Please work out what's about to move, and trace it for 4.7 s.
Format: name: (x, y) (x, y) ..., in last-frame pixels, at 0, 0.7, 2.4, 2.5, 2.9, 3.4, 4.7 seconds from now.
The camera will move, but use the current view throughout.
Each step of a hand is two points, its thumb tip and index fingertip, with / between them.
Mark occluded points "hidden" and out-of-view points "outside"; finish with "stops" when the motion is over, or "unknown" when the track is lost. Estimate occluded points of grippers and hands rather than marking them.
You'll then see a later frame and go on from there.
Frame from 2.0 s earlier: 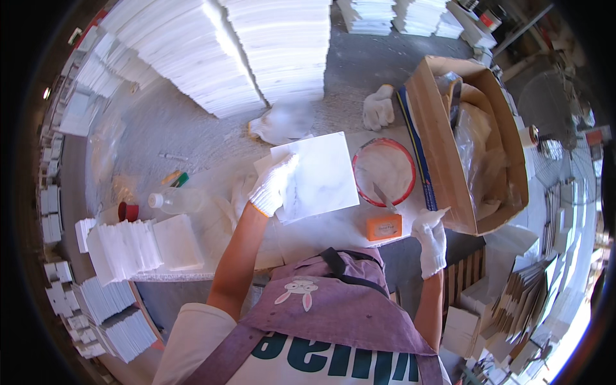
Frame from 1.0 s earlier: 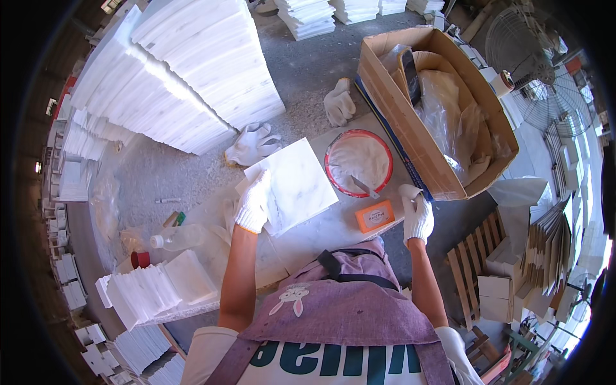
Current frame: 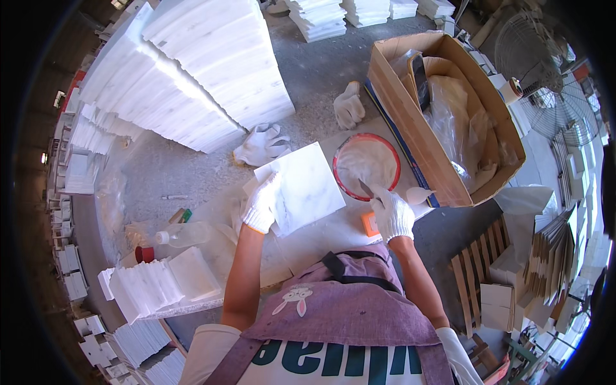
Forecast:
white marble tile: (299, 189) (308, 189) (307, 147) (298, 151) (275, 208) (285, 206) (304, 214)
flat metal scraper blade: (370, 191) (378, 182) (390, 181) (391, 181) (373, 201) (356, 216) (332, 214)
left hand: (272, 176)/(281, 172) (295, 168)/(300, 166) (295, 153)/(298, 143) (290, 146)/(292, 141) (253, 181)/(262, 181) (282, 181)/(272, 177) (308, 190)/(307, 176)
right hand: (375, 202)/(377, 189) (388, 187)/(384, 182) (401, 199)/(399, 188) (402, 199)/(400, 188) (378, 219)/(370, 217) (369, 226)/(366, 222) (359, 221)/(345, 209)

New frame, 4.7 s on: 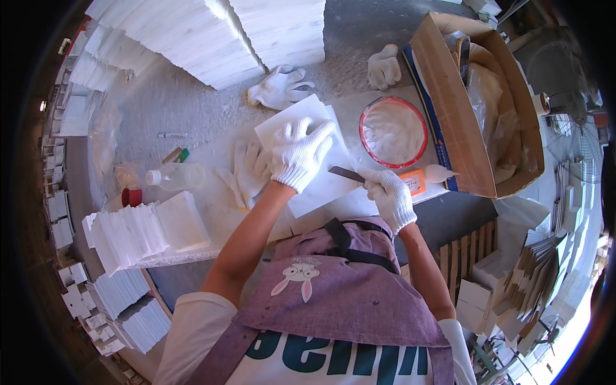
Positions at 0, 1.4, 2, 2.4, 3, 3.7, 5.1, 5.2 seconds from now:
white marble tile: (318, 169) (318, 174) (317, 175) (317, 174) (318, 173) (313, 155) (309, 163) (309, 164)
flat metal scraper blade: (348, 174) (344, 187) (367, 207) (373, 201) (385, 203) (388, 200) (355, 182) (355, 182)
left hand: (327, 144)/(329, 128) (327, 142)/(331, 128) (324, 144)/(329, 128) (321, 143)/(329, 128) (323, 141)/(327, 128) (329, 180)/(342, 158) (314, 181)/(336, 162) (314, 182)/(336, 162)
right hand: (376, 188)/(363, 172) (366, 204)/(355, 186) (385, 223)/(381, 207) (383, 218)/(384, 205) (381, 220)/(376, 215) (388, 220)/(383, 210) (358, 203)/(362, 186) (358, 204)/(361, 187)

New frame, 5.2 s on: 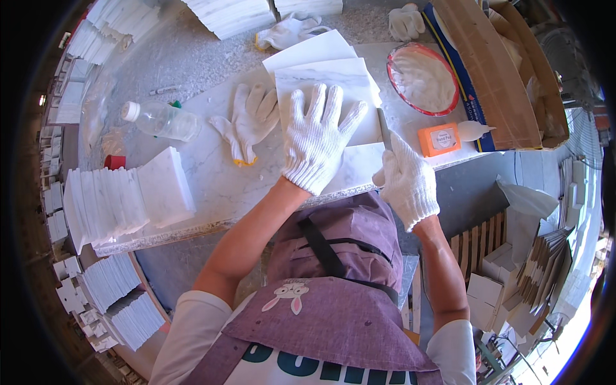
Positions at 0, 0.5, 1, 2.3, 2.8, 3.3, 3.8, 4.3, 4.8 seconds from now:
white marble tile: (327, 106) (327, 104) (325, 103) (315, 108) (320, 107) (317, 106) (320, 106) (322, 105) (327, 78)
flat metal scraper blade: (384, 129) (382, 129) (378, 126) (356, 115) (360, 126) (364, 127) (369, 123) (372, 116) (415, 149)
left hand: (332, 130)/(361, 103) (331, 131)/(359, 103) (328, 129)/(355, 102) (318, 141)/(334, 110) (319, 144)/(337, 110) (320, 144)/(340, 107) (322, 142)/(343, 106) (323, 143)/(344, 105) (332, 91)/(335, 68)
right hand: (389, 155)/(390, 138) (386, 160)/(387, 141) (380, 158)/(381, 139) (361, 137)/(355, 117) (364, 144)/(355, 127) (370, 143)/(359, 125) (376, 142)/(362, 124) (374, 138)/(360, 124) (410, 168)/(398, 148)

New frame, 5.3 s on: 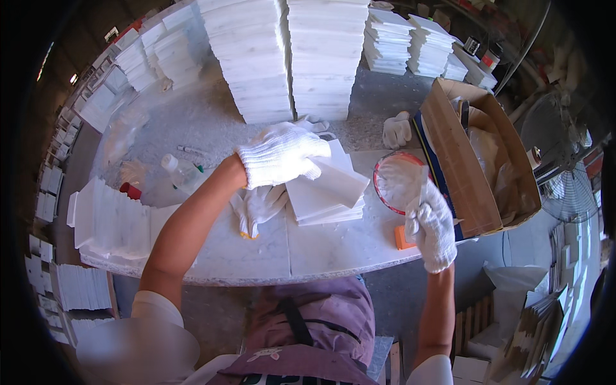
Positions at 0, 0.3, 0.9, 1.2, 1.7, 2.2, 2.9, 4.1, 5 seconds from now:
white marble tile: (332, 179) (334, 179) (338, 181) (339, 183) (341, 182) (339, 184) (340, 179) (340, 180) (318, 162)
flat metal scraper blade: (422, 186) (360, 157) (335, 167) (347, 180) (347, 171) (358, 170) (370, 154) (354, 176) (367, 260)
left hand: (314, 171)/(320, 155) (318, 171)/(325, 154) (314, 165)/(327, 152) (317, 168)/(330, 156) (322, 165)/(333, 151) (324, 171)/(330, 154) (324, 165)/(330, 150) (325, 166)/(332, 150) (306, 101)/(302, 113)
right hand: (421, 208)/(412, 189) (388, 165)/(376, 147) (367, 166)/(347, 155) (383, 173)/(360, 161) (383, 170)/(363, 158) (393, 184)/(375, 168) (410, 167)/(388, 145) (387, 181)/(370, 169) (366, 271)/(358, 264)

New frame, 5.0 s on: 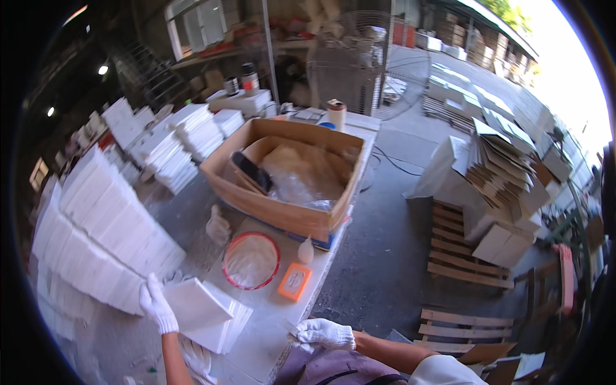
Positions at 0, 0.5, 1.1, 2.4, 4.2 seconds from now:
white marble tile: (195, 305) (218, 336) (236, 331) (238, 331) (189, 338)
flat metal scraper blade: (292, 329) (288, 320) (249, 308) (255, 319) (280, 314)
left hand: (148, 277)/(156, 284) (217, 284)/(211, 296) (234, 279)/(225, 289) (232, 277)/(225, 290) (136, 300)/(151, 305)
right hand: (298, 336)/(290, 337) (302, 332)/(295, 330) (269, 305)/(255, 298) (278, 312)/(258, 310) (292, 325)/(283, 319)

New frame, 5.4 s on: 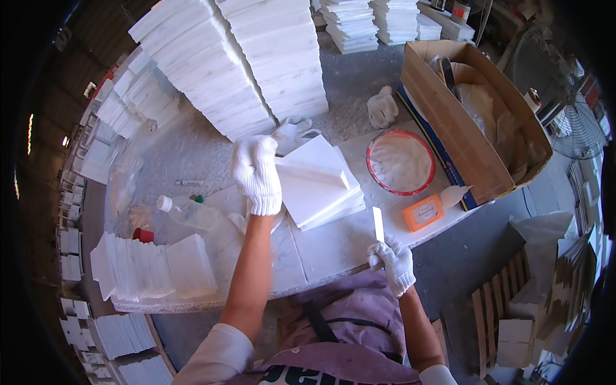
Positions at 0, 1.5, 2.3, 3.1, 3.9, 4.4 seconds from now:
white marble tile: (306, 173) (311, 205) (316, 207) (326, 200) stops
flat metal scraper blade: (378, 225) (354, 200) (382, 251) (381, 263) (338, 276) (420, 183)
left hand: (267, 140)/(267, 144) (290, 229)/(296, 210) (305, 240)/(306, 215) (329, 241)/(318, 210) (332, 239)/(321, 210) (333, 238)/(321, 210)
right hand: (380, 244)/(372, 245) (353, 227)/(351, 206) (385, 254)/(376, 245) (382, 270)/(375, 265) (355, 281)/(352, 275) (438, 193)/(435, 179)

